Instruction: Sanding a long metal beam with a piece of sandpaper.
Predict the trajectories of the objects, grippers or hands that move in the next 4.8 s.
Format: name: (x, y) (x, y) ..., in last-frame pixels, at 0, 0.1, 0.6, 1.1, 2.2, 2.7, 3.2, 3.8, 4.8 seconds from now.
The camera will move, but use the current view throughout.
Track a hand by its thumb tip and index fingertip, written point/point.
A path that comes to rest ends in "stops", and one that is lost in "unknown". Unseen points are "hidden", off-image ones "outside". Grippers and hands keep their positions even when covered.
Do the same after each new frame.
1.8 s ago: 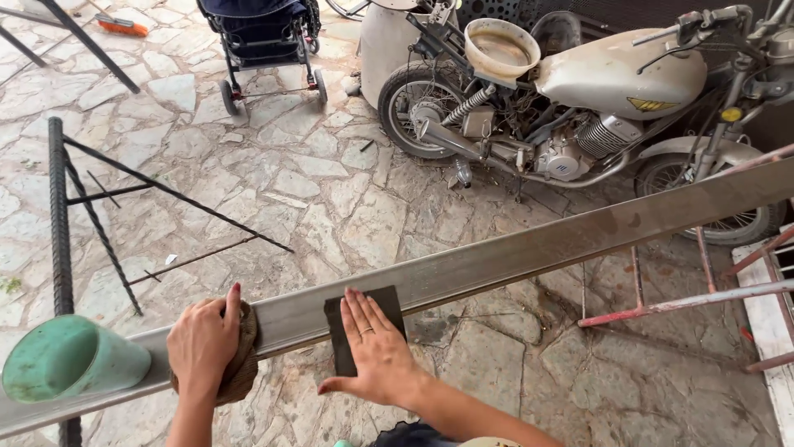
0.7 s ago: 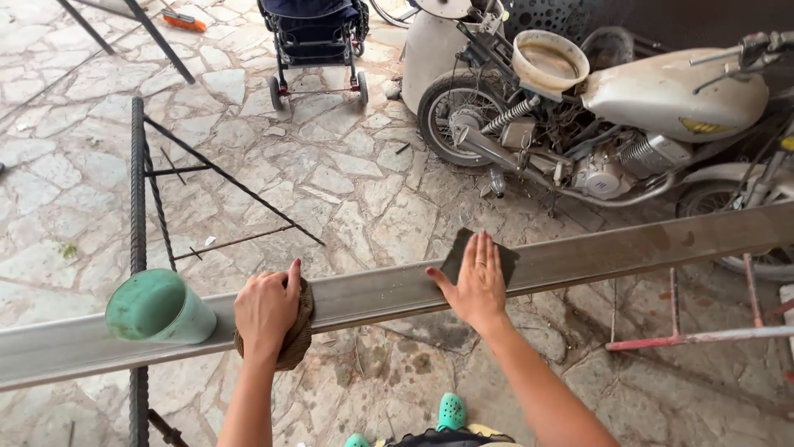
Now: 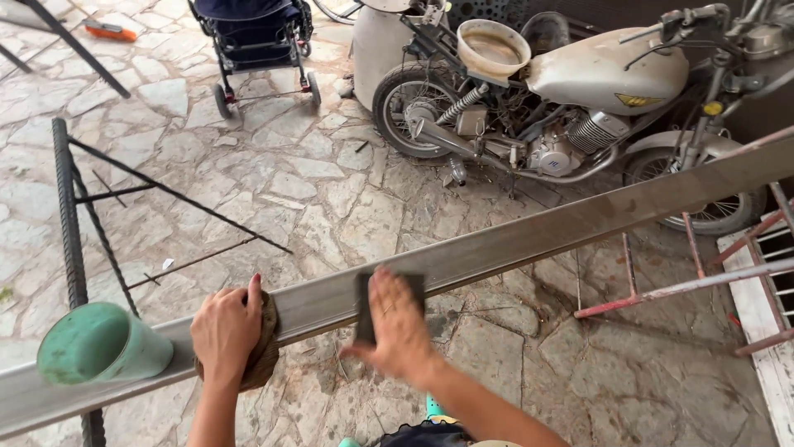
dark sandpaper sheet: (390, 308) (432, 283) (465, 263) (523, 234) (466, 289) (452, 266) (421, 254) (489, 250) (542, 245)
left hand: (260, 280)/(249, 320) (262, 281)/(252, 321) (256, 284)/(250, 316) (255, 281)/(249, 313) (249, 286)/(234, 303) (249, 285)/(240, 310) (248, 289)/(244, 309) (255, 286)/(248, 321) (256, 283)/(250, 313)
right hand: (372, 329)/(392, 267) (404, 316)/(430, 251) (447, 291)/(456, 236) (474, 259)/(507, 214) (459, 326)/(451, 255) (437, 332)/(424, 256) (383, 314)/(397, 243) (442, 294)/(468, 235) (508, 280)/(525, 226)

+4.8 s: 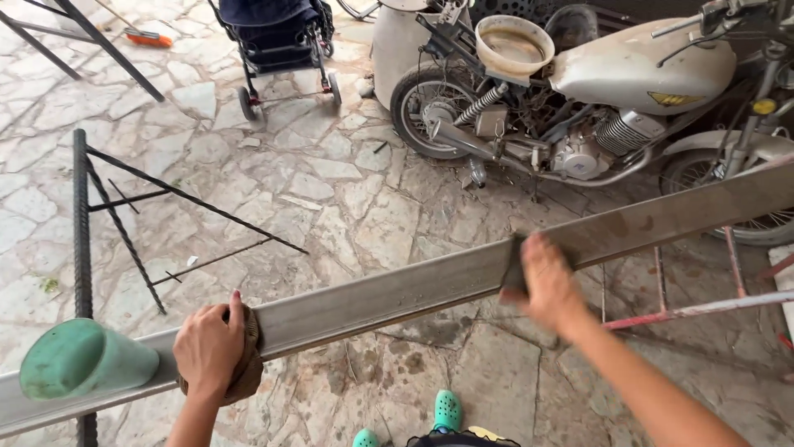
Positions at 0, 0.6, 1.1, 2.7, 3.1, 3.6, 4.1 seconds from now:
dark sandpaper sheet: (536, 266) (529, 259) (499, 262) (335, 336) (226, 387) (244, 392) (264, 398)
brown rag: (234, 355) (234, 356) (235, 352) (493, 406) (376, 320) (270, 327) (348, 297)
left hand: (240, 296)/(235, 323) (240, 297)/(237, 324) (242, 295)/(238, 309) (328, 373)/(344, 330) (223, 419)/(239, 407) unknown
right hand: (496, 303)/(521, 243) (483, 284)/(519, 237) (444, 285)/(490, 238) (500, 385)/(501, 377) (394, 319)/(381, 293) (279, 327)/(276, 277) (329, 324)/(314, 288)

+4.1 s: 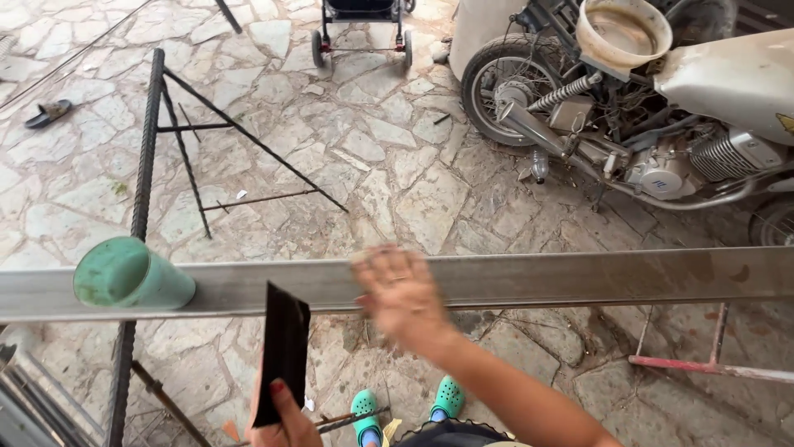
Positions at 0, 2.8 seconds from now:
dark sandpaper sheet: (283, 353) (250, 176)
brown rag: (382, 276) (649, 248)
left hand: (273, 383)/(266, 355) (225, 213)/(257, 177)
right hand: (358, 297)/(351, 258) (642, 242)/(657, 233)

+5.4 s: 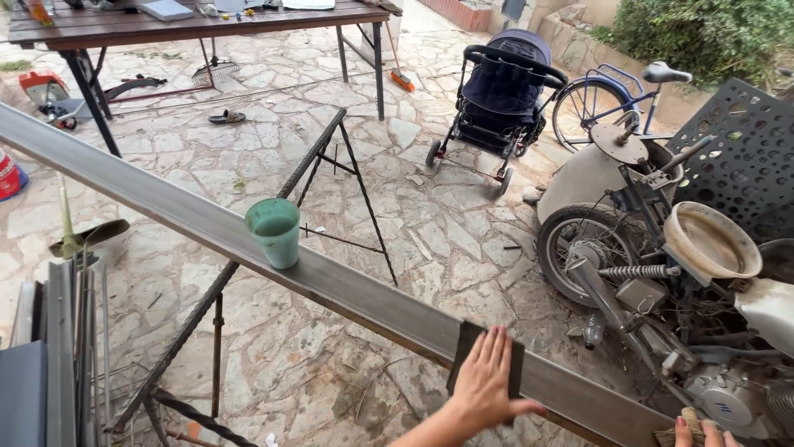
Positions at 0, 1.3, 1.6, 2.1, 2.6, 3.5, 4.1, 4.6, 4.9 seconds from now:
dark sandpaper sheet: (486, 369) (532, 412) (555, 380) (553, 396) (561, 408) (533, 410) (480, 346) (499, 348) (485, 356)
brown rag: (686, 431) outside outside outside outside stops
left hand: (540, 397)/(500, 328) outside/(549, 372) (607, 409)/(567, 346) (609, 429)/(564, 355) (612, 446)/(571, 366) (588, 440)/(539, 359) (544, 366)/(491, 315) (559, 364)/(506, 316) (549, 382)/(500, 323)
right hand: (686, 406)/(707, 416) (663, 416)/(676, 415) (664, 416)/(675, 415) (665, 418)/(679, 418) stops

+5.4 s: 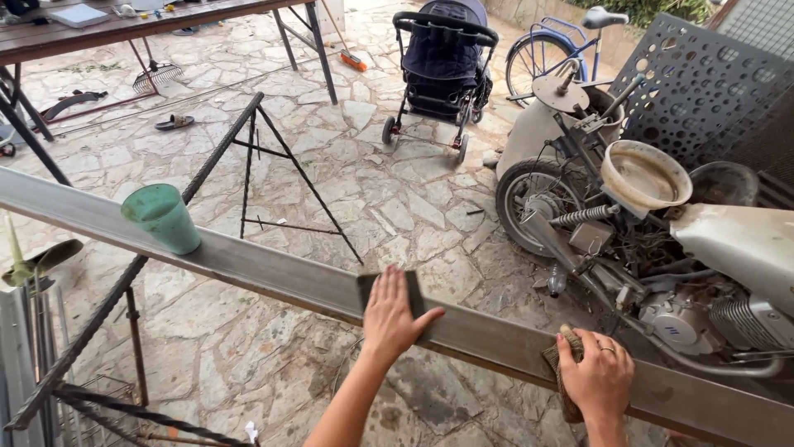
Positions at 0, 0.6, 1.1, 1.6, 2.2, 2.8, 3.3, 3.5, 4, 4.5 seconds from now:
dark sandpaper sheet: (392, 303) (451, 334) (454, 359) (469, 362) (393, 320) (430, 305) (456, 325) (421, 342) (389, 327) (382, 313)
left hand: (449, 314)/(405, 271) (502, 365)/(461, 299) (506, 394)/(468, 316) (515, 395)/(482, 320) (450, 331)/(407, 284) (479, 311)/(434, 275) (505, 348)/(467, 293) (465, 374)/(438, 307) (438, 350)/(412, 292) (434, 331)/(402, 279)

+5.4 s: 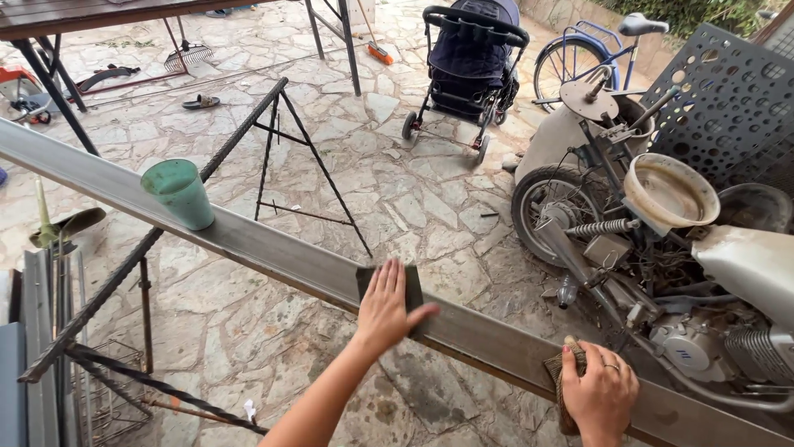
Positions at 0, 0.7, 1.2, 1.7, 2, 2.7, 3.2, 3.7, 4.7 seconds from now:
dark sandpaper sheet: (391, 297) (468, 340) (470, 355) (470, 357) (442, 296) (395, 335) (396, 320) (415, 302) (472, 330)
left hand: (446, 310)/(408, 264) (507, 371)/(480, 303) (507, 391)/(482, 315) (508, 386)/(487, 316) (494, 324)/(458, 281) (445, 362)/(412, 300) (456, 343)/(413, 287) (472, 317)/(429, 274) (525, 362)/(485, 301)

